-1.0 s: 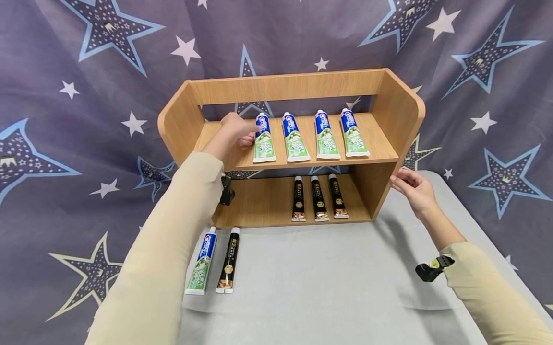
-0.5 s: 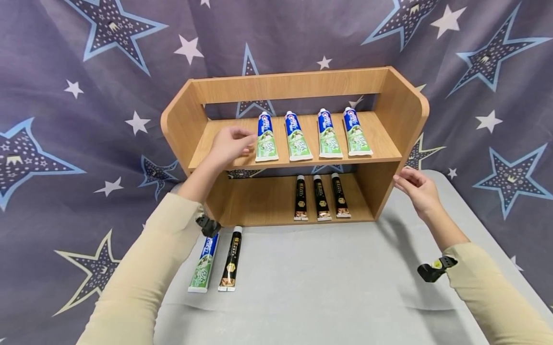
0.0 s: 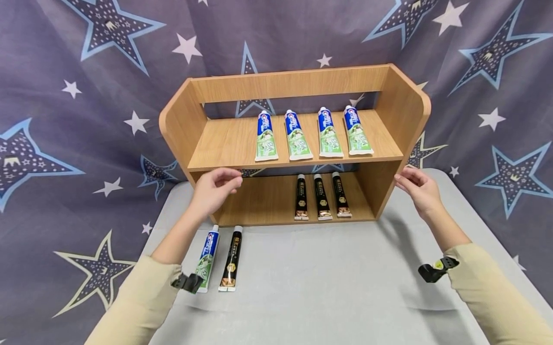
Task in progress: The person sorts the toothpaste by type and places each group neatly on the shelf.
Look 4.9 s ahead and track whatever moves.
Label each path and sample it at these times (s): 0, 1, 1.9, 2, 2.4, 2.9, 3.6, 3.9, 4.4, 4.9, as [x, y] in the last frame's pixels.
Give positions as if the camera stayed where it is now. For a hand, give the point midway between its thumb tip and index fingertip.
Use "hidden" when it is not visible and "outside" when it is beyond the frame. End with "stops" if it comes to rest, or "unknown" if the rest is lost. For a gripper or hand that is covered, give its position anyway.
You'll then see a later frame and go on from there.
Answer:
black toothpaste tube: [232, 260] [232, 260] [232, 260] [232, 260] [233, 259] [234, 260] [241, 261] [253, 256] [267, 246] [275, 219]
left hand: [236, 177] [227, 232] [228, 247] [228, 248] [229, 248] [230, 248] [239, 248] [250, 244] [263, 234] [271, 210]

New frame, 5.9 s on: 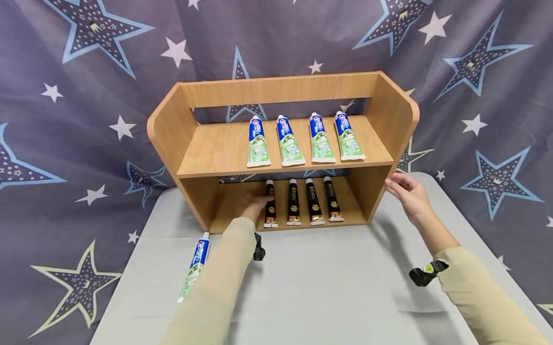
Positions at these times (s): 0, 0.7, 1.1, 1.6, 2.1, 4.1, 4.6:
left hand: [264, 193] [266, 195] [259, 199] [251, 212] [229, 230] [195, 258] [198, 258]

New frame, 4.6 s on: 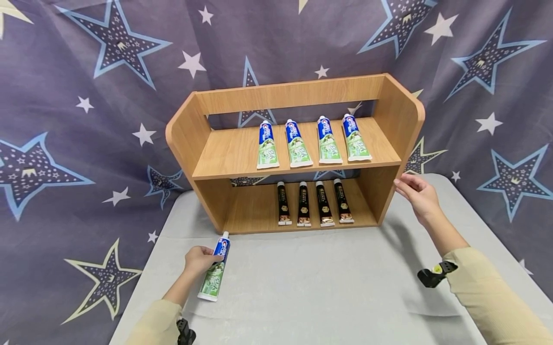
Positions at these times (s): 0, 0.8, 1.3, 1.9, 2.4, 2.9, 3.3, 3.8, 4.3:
blue and green toothpaste tube: [215, 266] [232, 257] [240, 249] [238, 231] [236, 211] [238, 176] [238, 158] [239, 151] [236, 150]
left hand: [212, 257] [228, 247] [235, 238] [235, 219] [233, 195] [230, 162] [230, 147] [226, 140] [230, 139]

